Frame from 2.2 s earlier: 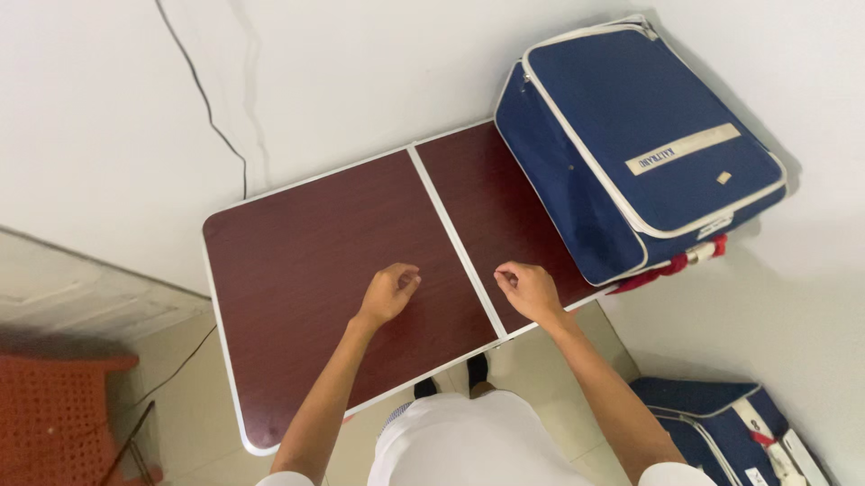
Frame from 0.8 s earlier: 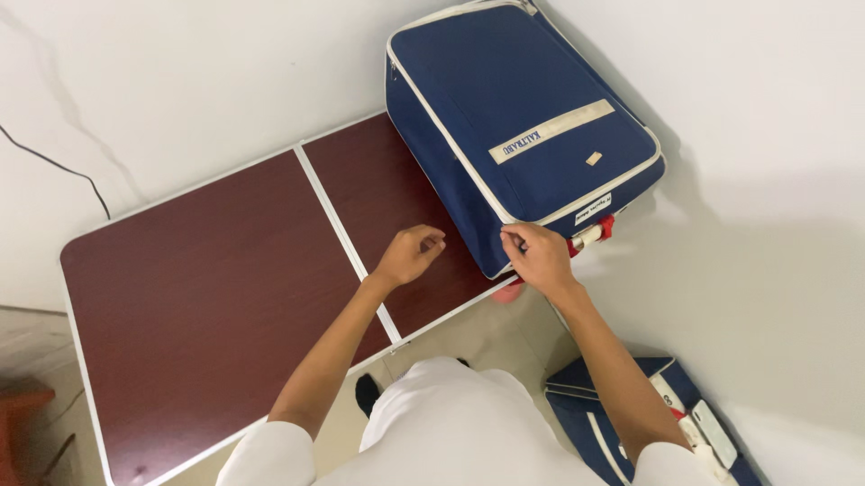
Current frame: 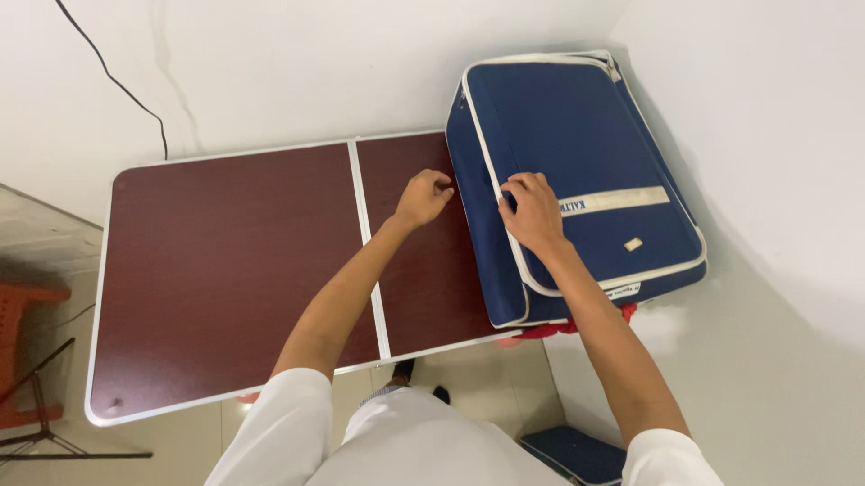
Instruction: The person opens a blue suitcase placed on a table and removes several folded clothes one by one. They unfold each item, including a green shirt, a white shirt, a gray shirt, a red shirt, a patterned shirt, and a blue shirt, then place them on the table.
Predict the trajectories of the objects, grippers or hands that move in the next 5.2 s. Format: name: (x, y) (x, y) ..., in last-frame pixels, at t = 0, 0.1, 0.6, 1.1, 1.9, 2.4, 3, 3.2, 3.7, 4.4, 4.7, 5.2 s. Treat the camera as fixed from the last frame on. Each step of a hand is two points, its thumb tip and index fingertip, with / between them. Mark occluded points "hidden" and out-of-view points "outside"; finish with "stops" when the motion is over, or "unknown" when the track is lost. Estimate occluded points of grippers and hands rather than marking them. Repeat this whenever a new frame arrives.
left hand: (449, 190)/(447, 182) (449, 174)/(444, 164) (459, 126)/(453, 110) (461, 113)/(462, 111) (482, 195)/(483, 194) (486, 213)/(488, 212) (509, 273)/(509, 270) (516, 282)/(516, 280) (523, 301)/(525, 296) (518, 283)/(528, 268) stops
right hand: (502, 200)/(504, 190) (496, 186)/(499, 174) (473, 136)/(484, 106) (475, 135)/(486, 108) (485, 144)/(488, 128) (515, 235)/(520, 202) (534, 289)/(542, 239) (534, 291)/(544, 238) (532, 298)/(541, 234) (532, 304)/(549, 256) (529, 293)/(548, 292) (519, 289)/(530, 295)

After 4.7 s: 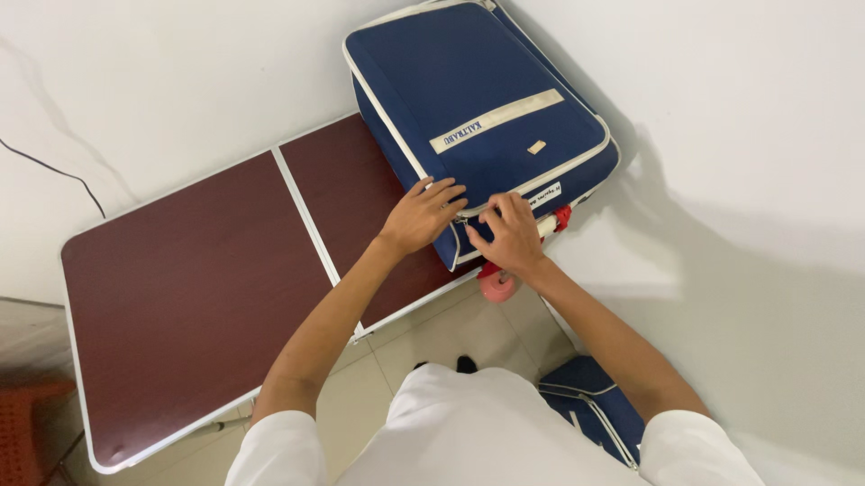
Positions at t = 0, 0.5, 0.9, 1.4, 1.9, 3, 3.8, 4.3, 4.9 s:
left hand: (454, 217)/(463, 201) (455, 224)/(468, 209) (463, 224)/(478, 205) (462, 217)/(475, 201) (456, 226)/(467, 206) (533, 198)/(542, 176) (591, 174)/(596, 155) (589, 176)/(593, 153) (579, 175)/(589, 152)
right hand: (470, 231)/(486, 224) (462, 231)/(474, 234) (471, 227)/(476, 227) (530, 203)/(536, 210) (548, 198)/(555, 206) (594, 181)/(602, 189) (616, 176)/(624, 186) (632, 161)/(637, 171) (618, 131)/(627, 135)

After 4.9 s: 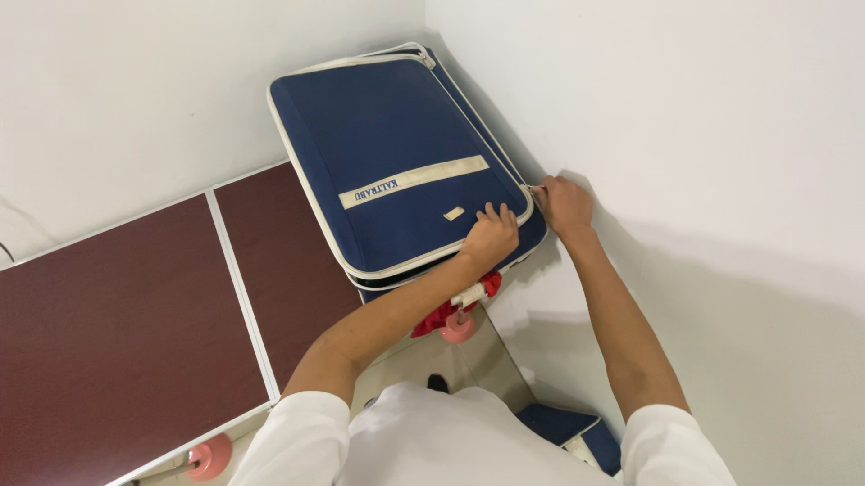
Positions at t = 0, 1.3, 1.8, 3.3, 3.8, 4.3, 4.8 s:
blue suitcase lid with white trim: (396, 159) (396, 159) (389, 174) (509, 65) (550, 32) (547, 30) (559, 32)
left hand: (500, 230)/(509, 208) (310, 229)/(330, 197) (309, 221)/(328, 192) (497, 104)/(535, 55) (478, 156)/(495, 115) (481, 157)/(491, 117) (444, 171)/(452, 153)
right hand: (536, 188)/(546, 192) (355, 247)/(360, 217) (354, 309)/(362, 233) (500, 165)/(504, 119) (524, 143)/(532, 107) (511, 134)/(518, 99) (492, 182)/(495, 157)

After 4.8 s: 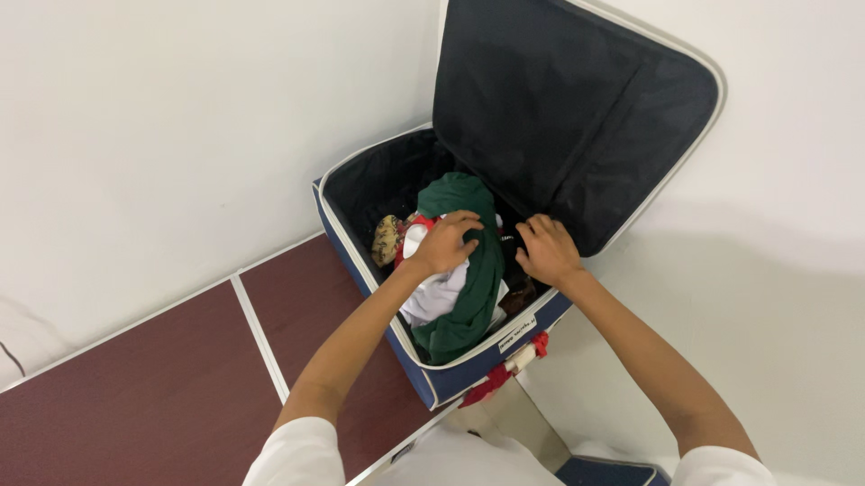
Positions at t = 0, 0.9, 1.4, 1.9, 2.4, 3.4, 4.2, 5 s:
green shirt: (481, 273) (464, 269) (416, 255) (411, 225) (415, 199) (413, 241) (306, 316) (204, 435)
left hand: (474, 244)/(479, 226) (421, 291)/(417, 267) (407, 255)/(409, 238) (418, 246)/(405, 221) (411, 223)/(405, 216) (340, 285)/(347, 256) (165, 406)/(167, 378) outside
right hand: (520, 251)/(521, 227) (465, 230)/(474, 220) (440, 238)/(438, 231) (462, 215)/(461, 185) (463, 166)/(454, 154) (486, 237)/(458, 233) (374, 266)/(357, 258) (244, 358)/(228, 348)

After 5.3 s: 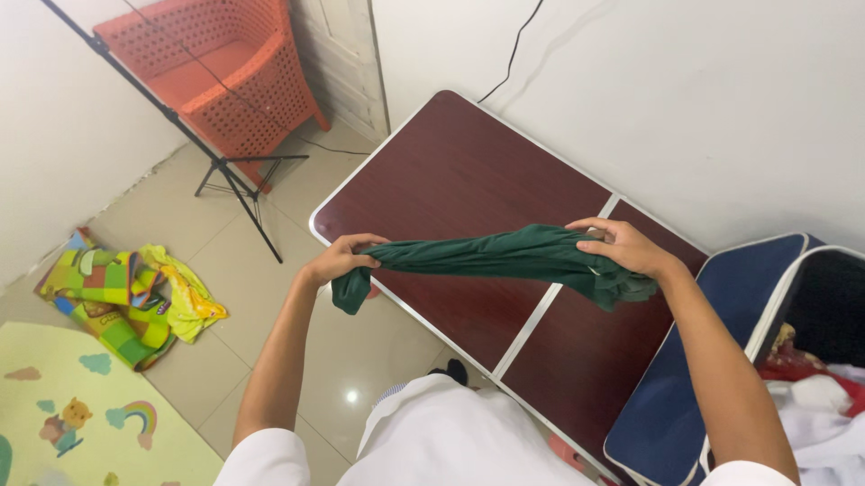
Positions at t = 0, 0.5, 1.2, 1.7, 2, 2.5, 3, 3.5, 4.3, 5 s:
green shirt: (493, 254) (446, 222) (421, 166) (410, 157) (413, 158) (402, 147) (395, 161) stops
left hand: (376, 265)/(390, 246) (365, 258)/(368, 242) (352, 215)/(344, 196) (350, 211)/(337, 187) (349, 219)/(344, 199) (365, 221)/(358, 202) (412, 239)/(411, 236) (453, 290)/(453, 290) (495, 313)/(498, 311) (557, 353)/(559, 353)
right hand: (580, 247)/(567, 231) (529, 188)/(510, 168) (462, 124)/(446, 113) (449, 139)/(437, 110) (451, 157)/(441, 119) (459, 188)/(459, 164) (463, 225)/(465, 223) (505, 296)/(507, 292) (577, 381)/(580, 377) outside

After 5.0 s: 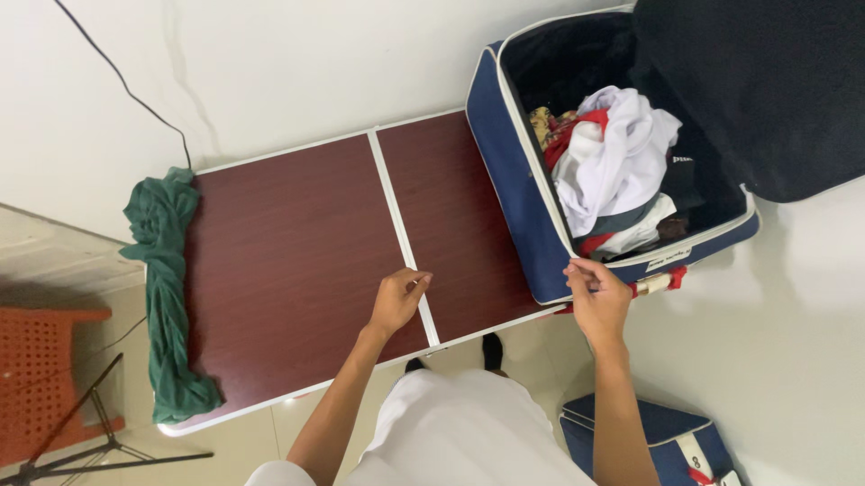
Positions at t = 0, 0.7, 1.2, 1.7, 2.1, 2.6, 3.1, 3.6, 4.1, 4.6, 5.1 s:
white shirt: (619, 159) (619, 159) (638, 139) (655, 140) (645, 140) (656, 120) (644, 153) (636, 160) (633, 166) (615, 162) (632, 138)
left hand: (427, 278)/(430, 275) (551, 200)/(542, 182) (633, 198)/(605, 146) (640, 179)/(657, 150) (622, 195)/(619, 133) (665, 134)/(658, 97) (623, 181)/(617, 160) (621, 199)/(627, 162) (582, 155)/(598, 138) (554, 164)/(564, 154) (553, 143)/(564, 128)
right hand: (571, 267)/(572, 260) (659, 202)/(663, 193) (647, 182)/(657, 173) (676, 175)/(703, 131) (669, 174)/(675, 154) (715, 145)/(716, 141) (650, 180)/(690, 134) (662, 142)/(678, 129) (659, 188)/(666, 158) (672, 180)/(664, 143) (704, 132)/(718, 113)

